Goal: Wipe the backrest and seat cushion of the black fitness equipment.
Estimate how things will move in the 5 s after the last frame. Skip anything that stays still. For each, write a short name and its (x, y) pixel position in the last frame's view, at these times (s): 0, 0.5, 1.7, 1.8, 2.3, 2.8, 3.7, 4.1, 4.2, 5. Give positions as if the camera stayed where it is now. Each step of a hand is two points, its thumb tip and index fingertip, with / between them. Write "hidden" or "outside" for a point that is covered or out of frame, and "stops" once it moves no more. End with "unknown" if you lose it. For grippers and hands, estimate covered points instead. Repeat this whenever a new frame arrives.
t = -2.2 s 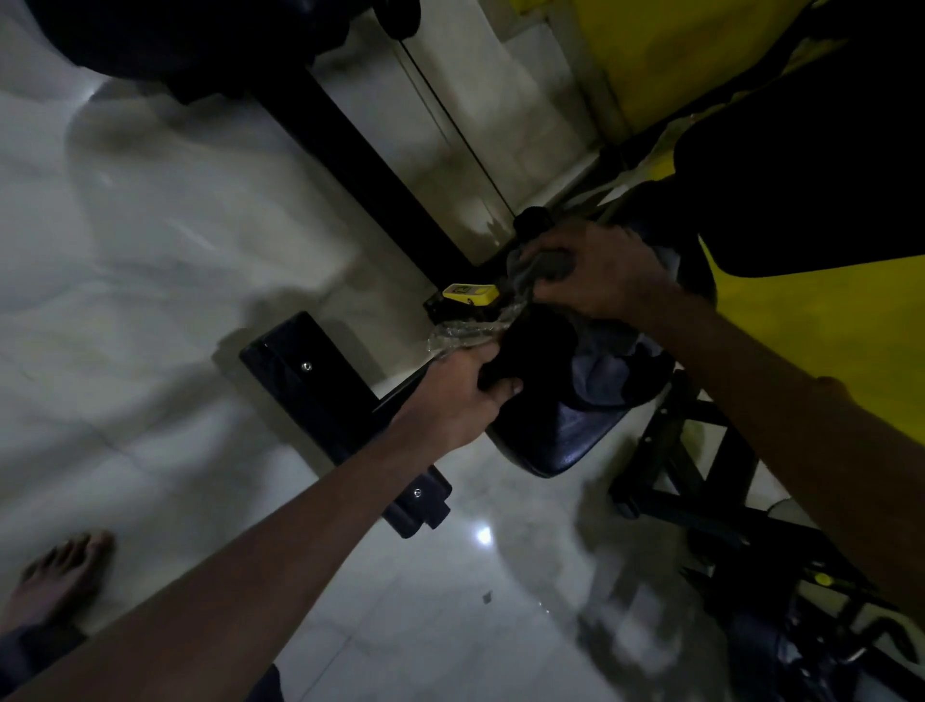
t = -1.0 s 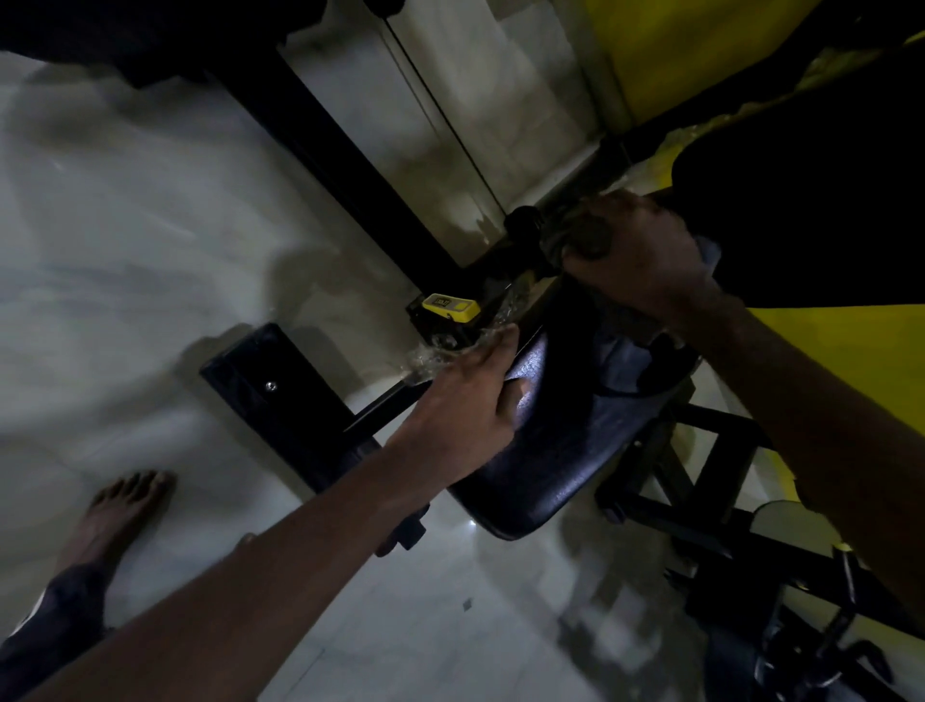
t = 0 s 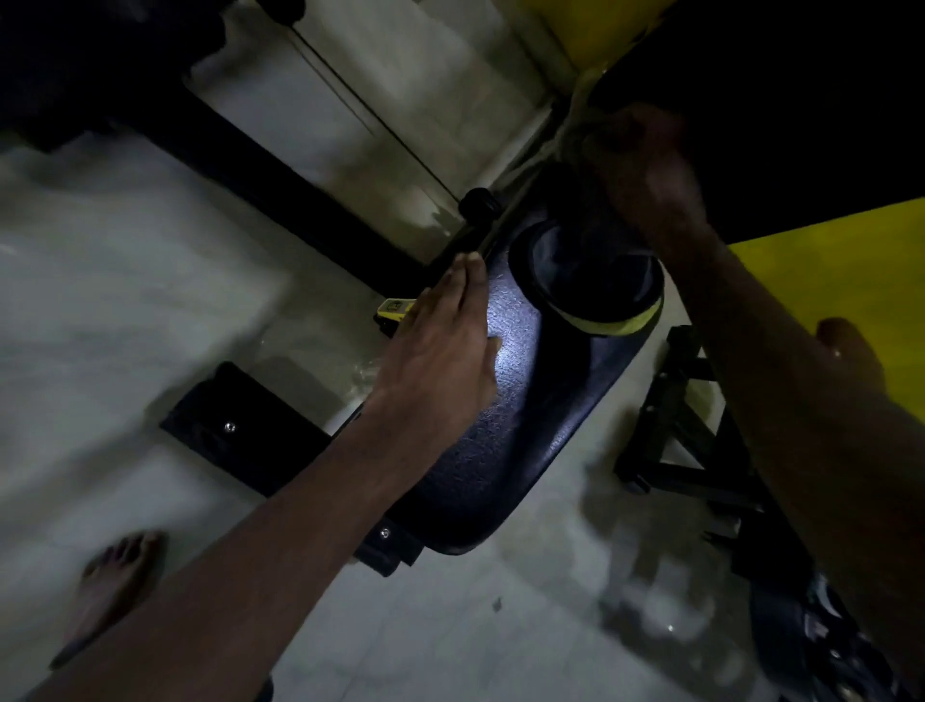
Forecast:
gray and yellow cleaning cloth: (593, 253) (648, 339) (607, 367) (605, 377) (598, 420) (585, 471) (493, 574) (442, 586) (416, 596) (244, 557)
left hand: (494, 336)/(475, 250) (596, 314)/(602, 268) (657, 300)/(666, 274) (655, 300)/(665, 278) (659, 299)/(666, 275) (662, 300)/(660, 281) (530, 413)/(548, 364) (439, 396)/(433, 345) (441, 397)/(437, 352) (437, 395)/(415, 368)
right hand: (637, 139)/(604, 128) (720, 282)/(720, 276) (648, 316)/(652, 302) (645, 328)/(651, 314) (625, 370)/(640, 359) (611, 408)/(629, 396) (538, 497)/(551, 483) (497, 543)/(508, 533) (486, 550)/(494, 547) (367, 536)/(363, 527)

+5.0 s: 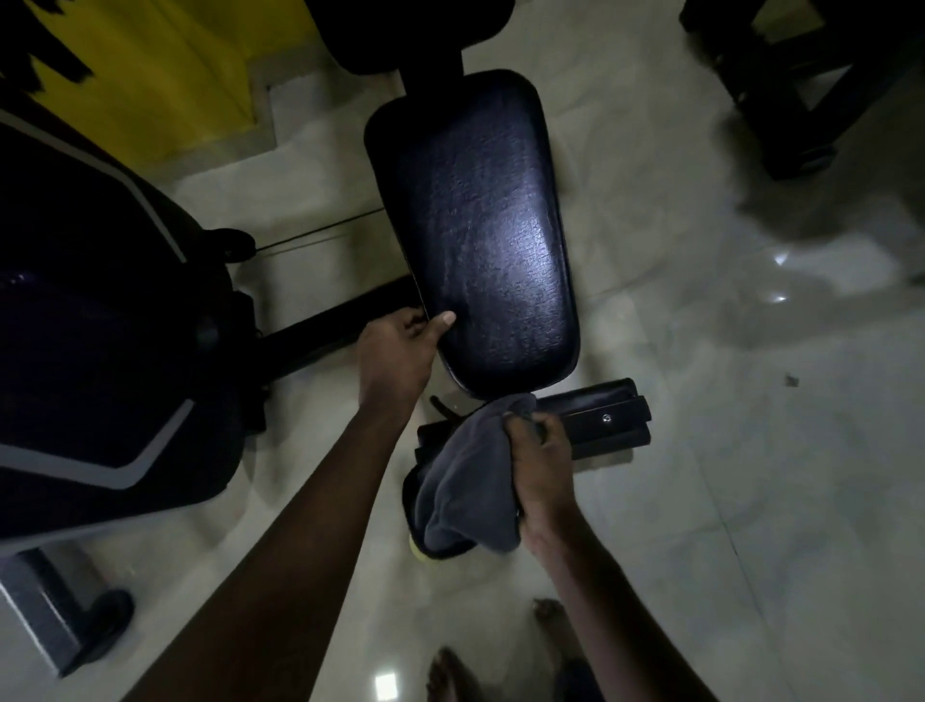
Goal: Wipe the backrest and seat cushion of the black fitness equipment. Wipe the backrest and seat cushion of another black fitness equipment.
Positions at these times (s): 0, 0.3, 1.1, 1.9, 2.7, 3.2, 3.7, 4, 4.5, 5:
gray and yellow cleaning cloth: (465, 481) (435, 467) (437, 401) hidden hidden hidden hidden hidden hidden hidden
left hand: (450, 313)/(435, 315) (454, 309)/(430, 318) (67, 230)/(101, 201) unknown
right hand: (514, 415)/(514, 415) (452, 399)/(457, 401) (335, 314)/(414, 243) unknown

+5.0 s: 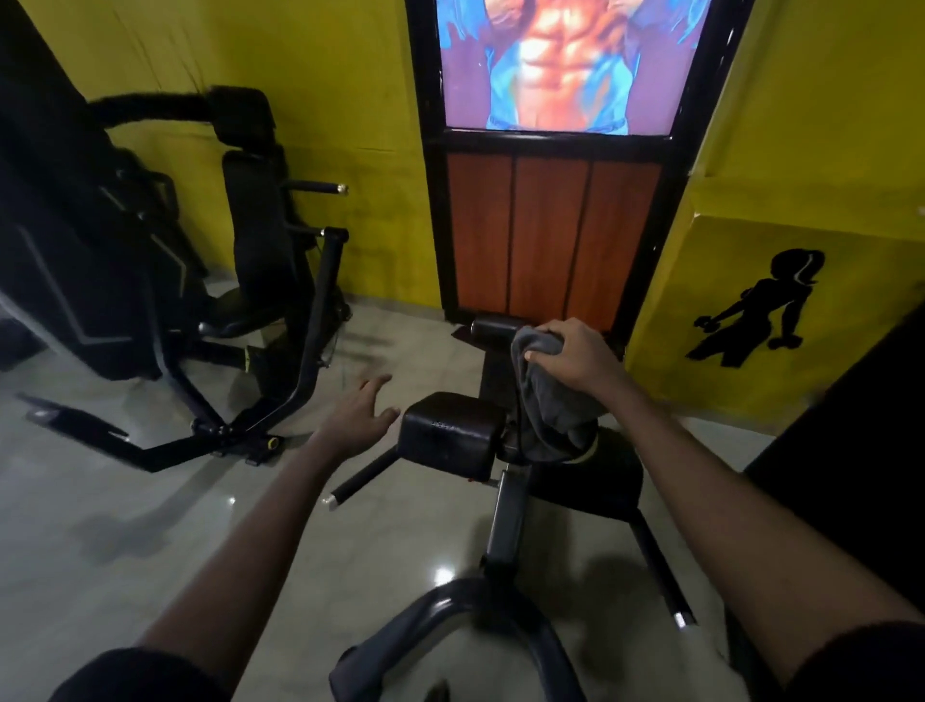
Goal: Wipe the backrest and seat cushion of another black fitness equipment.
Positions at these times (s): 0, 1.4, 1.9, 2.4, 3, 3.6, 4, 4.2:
gray and yellow cleaning cloth: (554, 402) (432, 409) (456, 418) (438, 426) (436, 433) (431, 416) (463, 426) (450, 420)
left hand: (396, 408)/(386, 376) (405, 401)/(414, 396) (397, 377)/(412, 399) (396, 364)/(412, 393) (399, 367)/(417, 404) (398, 367)/(414, 404) (400, 399)/(413, 402) (396, 401)/(412, 402)
right hand: (527, 353)/(535, 333) (421, 413)/(444, 410) (448, 410)/(474, 414) (437, 422)/(461, 423) (431, 431)/(455, 436) (422, 421)/(446, 411) (461, 417)/(486, 415) (449, 415)/(471, 414)

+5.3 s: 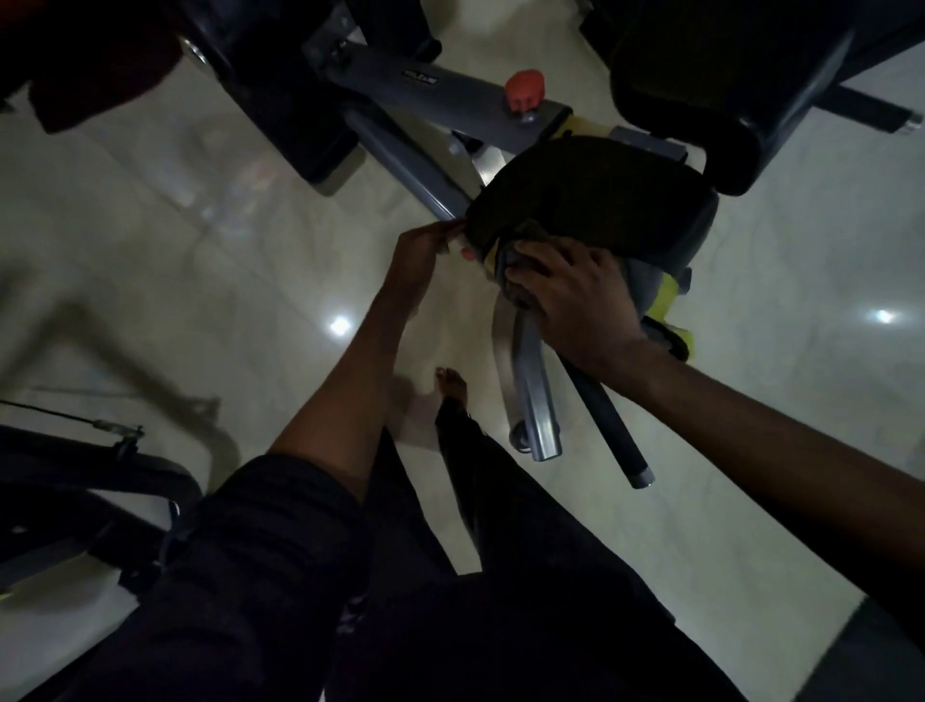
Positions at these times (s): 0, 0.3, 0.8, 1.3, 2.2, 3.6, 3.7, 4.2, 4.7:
gray and yellow cleaning cloth: (636, 290) (617, 289) (590, 315) (559, 286) (574, 255) (645, 243) (652, 256) (645, 299) (611, 332)
left hand: (446, 248)/(460, 233) (435, 222)/(462, 228) (386, 219)/(444, 225) (393, 226)/(448, 227) (456, 205)/(473, 222) (536, 191)/(486, 180) (540, 190)/(488, 176) (572, 173)/(553, 149) (564, 174)/(549, 147)
right hand: (545, 305)/(524, 277) (532, 302)/(503, 274) (521, 279)/(504, 246) (508, 217)/(497, 198) (485, 202)/(482, 171) (641, 129)/(655, 128) (681, 140)/(692, 136) (721, 231)/(720, 227) (688, 278)/(678, 274)

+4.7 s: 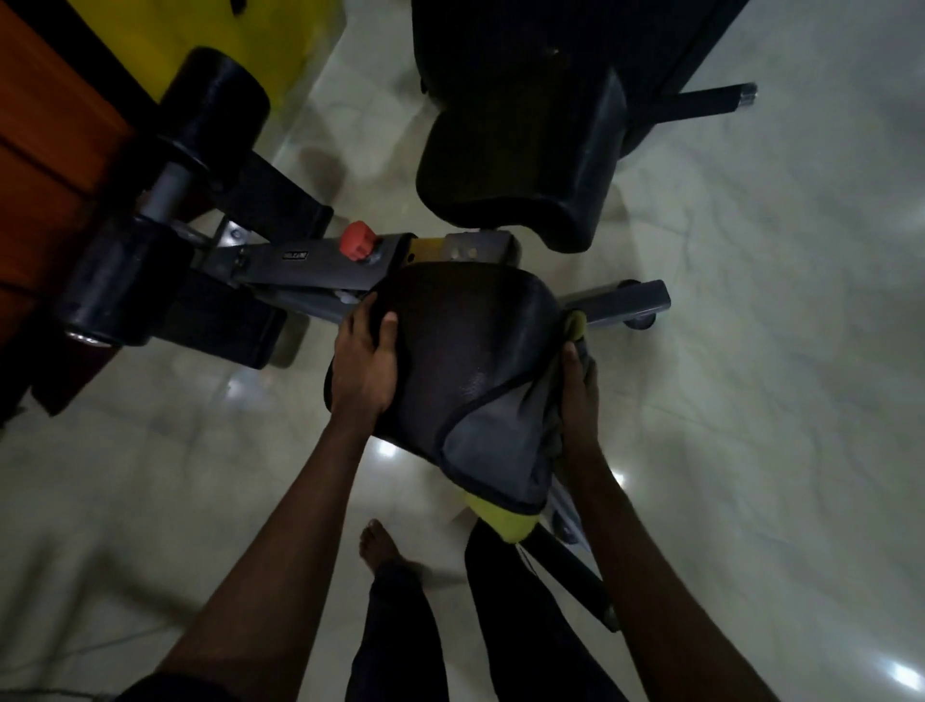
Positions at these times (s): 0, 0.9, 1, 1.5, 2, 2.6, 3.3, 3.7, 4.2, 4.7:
gray and yellow cleaning cloth: (513, 441) (574, 280) (572, 256) (550, 223) (588, 223) (605, 157) (581, 176) (597, 150) (610, 148) (547, 152)
left hand: (387, 314)/(372, 292) (424, 226)/(418, 220) (435, 199)/(424, 196) (438, 190)/(423, 183) (447, 182)/(435, 184) (454, 171)/(430, 181) (450, 170)/(429, 176) (449, 170)/(424, 173) (434, 192)/(431, 175) (430, 200)/(434, 193)
right hand: (566, 355)/(560, 350) (605, 173)/(626, 167) (586, 152)/(620, 136) (527, 139)/(544, 94) (609, 147)/(622, 131) (594, 98)/(596, 57) (564, 99)/(588, 61) (580, 51)/(597, 45) (598, 39)/(588, 64) (536, 164)/(515, 140)

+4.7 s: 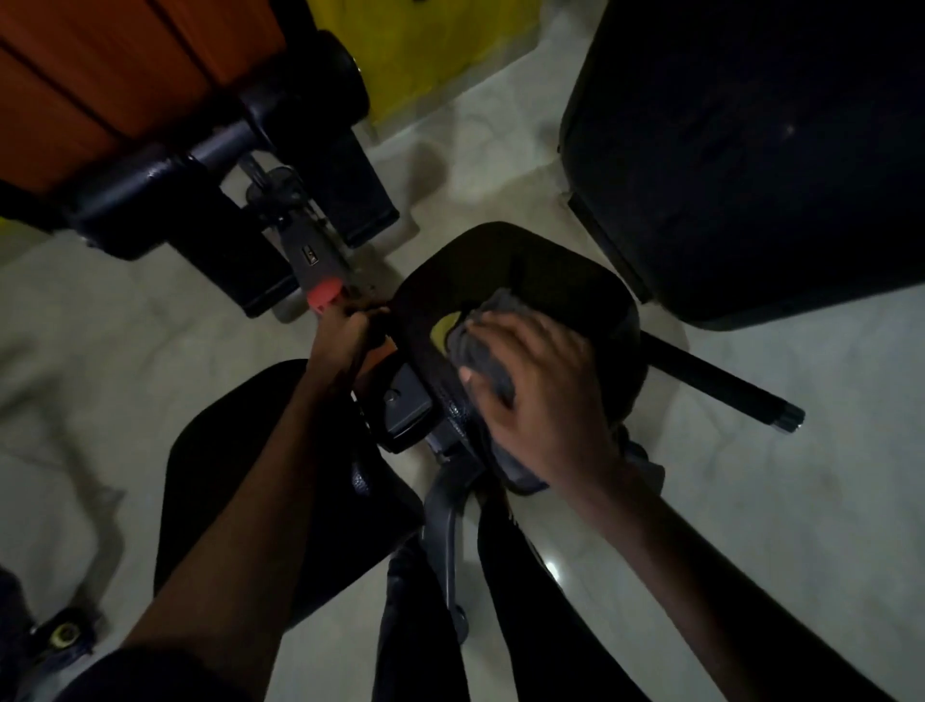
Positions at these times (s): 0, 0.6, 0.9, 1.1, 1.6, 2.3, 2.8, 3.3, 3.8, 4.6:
gray and yellow cleaning cloth: (491, 369) (501, 372) (478, 415) (470, 389) (472, 365) (504, 288) (580, 283) (594, 323) (589, 324) (519, 343)
left hand: (389, 319)/(394, 315) (319, 271)/(364, 296) (309, 271)/(357, 301) (299, 272)/(345, 290) (303, 275)/(334, 291) (409, 284)/(416, 298) (416, 269)/(420, 282) (409, 273)/(403, 283) (404, 271)/(404, 280) (298, 364)/(305, 364)
right hand: (467, 377)/(471, 335) (414, 397)/(397, 353) (400, 377)/(385, 352) (382, 332)/(382, 319) (378, 332)/(381, 311) (443, 245)/(454, 237) (528, 231)/(528, 233) (564, 249)/(551, 250) (555, 235)/(577, 250) (477, 281)/(516, 238)

